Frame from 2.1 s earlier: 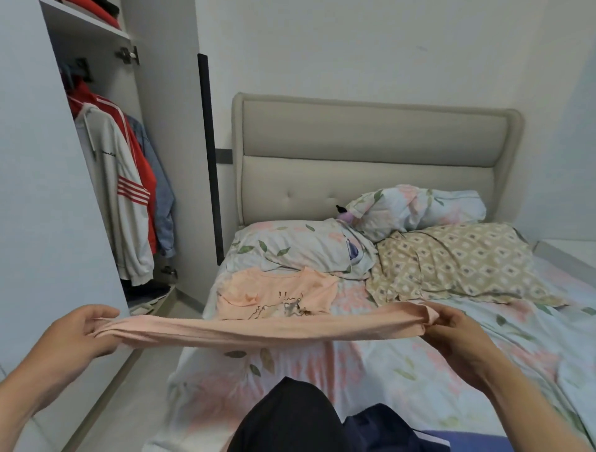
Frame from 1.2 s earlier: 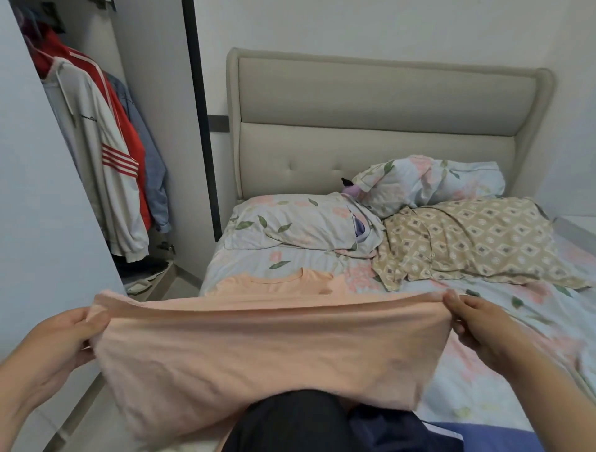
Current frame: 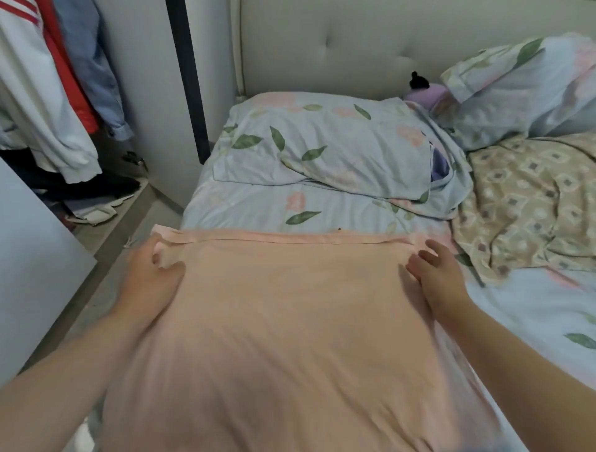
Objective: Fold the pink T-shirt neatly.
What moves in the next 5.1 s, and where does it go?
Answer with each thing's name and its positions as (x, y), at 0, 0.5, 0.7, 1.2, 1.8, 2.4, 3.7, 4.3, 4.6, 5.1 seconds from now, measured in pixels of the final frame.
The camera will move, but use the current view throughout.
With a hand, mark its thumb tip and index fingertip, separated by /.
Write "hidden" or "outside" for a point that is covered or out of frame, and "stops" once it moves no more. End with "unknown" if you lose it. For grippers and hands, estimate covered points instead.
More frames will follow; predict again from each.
pink T-shirt: (289, 340) (294, 349) (298, 360) (303, 360) (302, 358) (299, 374) (329, 397) (306, 321) (312, 317) (316, 330)
left hand: (183, 267)/(185, 240) (105, 451)/outside outside/(114, 445) (107, 450)/(106, 438) (116, 435)/(99, 448) outside/(72, 442) (83, 224)/(72, 222) (215, 246)/(193, 214) (271, 306)/(252, 254) (326, 295)/(316, 269)
right hand: (411, 261)/(424, 243) (488, 445)/(487, 444) (476, 451)/(475, 439) (476, 429)/(471, 440) (468, 428)/(463, 444) outside/(481, 451) (552, 241)/(546, 240) (416, 255)/(433, 240) (384, 282)/(387, 251) (431, 357)/(457, 368)

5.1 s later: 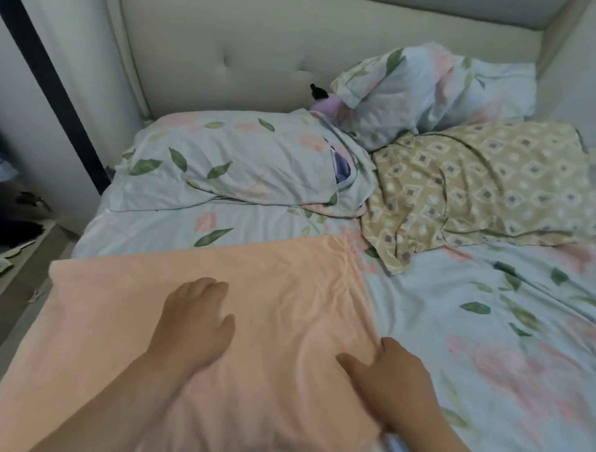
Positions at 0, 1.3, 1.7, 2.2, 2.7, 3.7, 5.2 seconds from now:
pink T-shirt: (223, 354) (101, 355) (105, 364) (83, 397) (48, 416) outside outside
left hand: (231, 315)/(225, 289) (93, 267)/(109, 249) (8, 311)/outside outside outside outside outside
right hand: (338, 357)/(370, 360) outside/(36, 402) outside outside outside/(172, 423) outside (187, 448)/(186, 434)

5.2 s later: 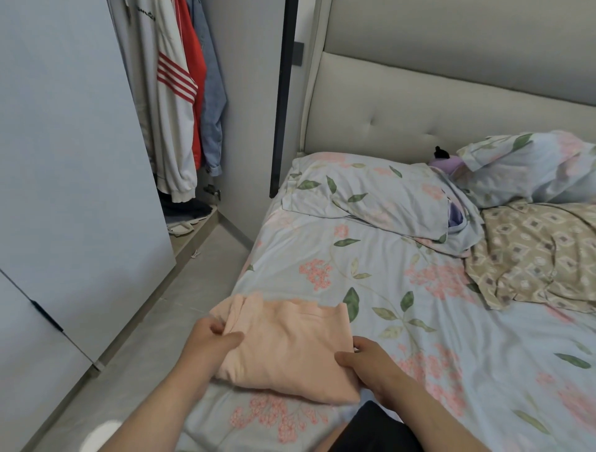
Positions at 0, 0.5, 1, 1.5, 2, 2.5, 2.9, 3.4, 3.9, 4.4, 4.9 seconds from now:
pink T-shirt: (289, 347) (287, 359) (285, 359) (282, 340) (257, 235) (219, 165) outside outside outside outside outside
left hand: (244, 337)/(231, 335) (237, 359)/(234, 356) (238, 355)/(239, 355) (243, 322)/(241, 319) (226, 227)/(226, 222) (180, 154)/(180, 154) outside outside outside outside outside
right hand: (339, 357)/(336, 351) (339, 361)/(330, 356) (341, 351)/(334, 346) (330, 330)/(321, 330) (299, 229)/(295, 225) (268, 158)/(264, 154) outside outside outside outside outside

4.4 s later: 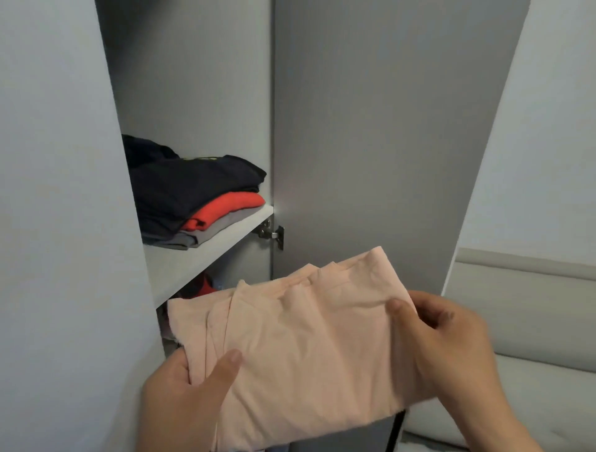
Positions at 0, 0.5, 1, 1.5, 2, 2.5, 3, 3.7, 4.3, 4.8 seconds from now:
pink T-shirt: (307, 352) (284, 238) (262, 195) (195, 96) (183, 162) (185, 162) (184, 172) (187, 169) (187, 169) hidden
left hand: (236, 350)/(222, 365) (226, 246)/(219, 250) (216, 197)/(204, 209) (147, 93)/(138, 83) (147, 157)/(97, 142) (201, 138)/(176, 128) (196, 160)/(168, 153) (226, 192)/(205, 172) (328, 349)/(325, 299) (486, 425)/(496, 396)
right hand: (390, 302)/(383, 288) (350, 205)/(344, 192) (334, 164)/(328, 165) (249, 70)/(250, 88) (224, 136)/(221, 139) (189, 132)/(193, 149) (193, 143)/(190, 165) (256, 198)/(248, 184) (370, 374)/(375, 335) outside

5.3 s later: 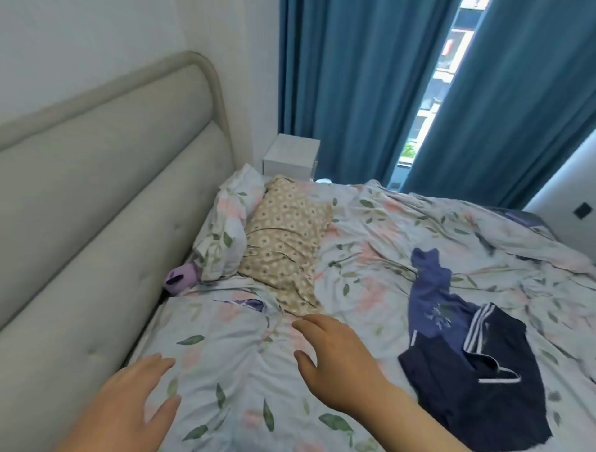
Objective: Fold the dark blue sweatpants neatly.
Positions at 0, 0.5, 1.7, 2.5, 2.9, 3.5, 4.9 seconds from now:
dark blue sweatpants with white stripes: (484, 387) (484, 387) (484, 387) (484, 387) (484, 387) (490, 400) outside
left hand: (177, 402)/(169, 377) (308, 386)/(308, 345) (592, 441)/(574, 403) (578, 407)/(562, 380) outside/(576, 397) (496, 396)/(479, 374) (578, 433)/(580, 432)
right hand: (294, 347)/(291, 315) (420, 435)/(421, 389) outside outside outside (528, 384)/(533, 388) (586, 421)/(568, 424)

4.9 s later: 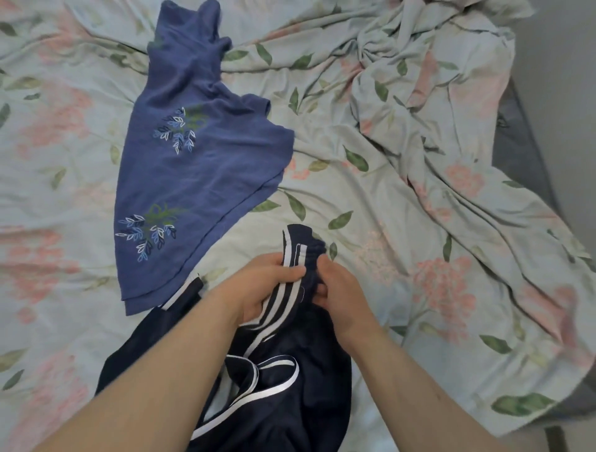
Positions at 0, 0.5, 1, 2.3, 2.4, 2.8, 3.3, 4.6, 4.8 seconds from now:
dark blue sweatpants with white stripes: (284, 373) outside hidden hidden hidden outside outside outside outside

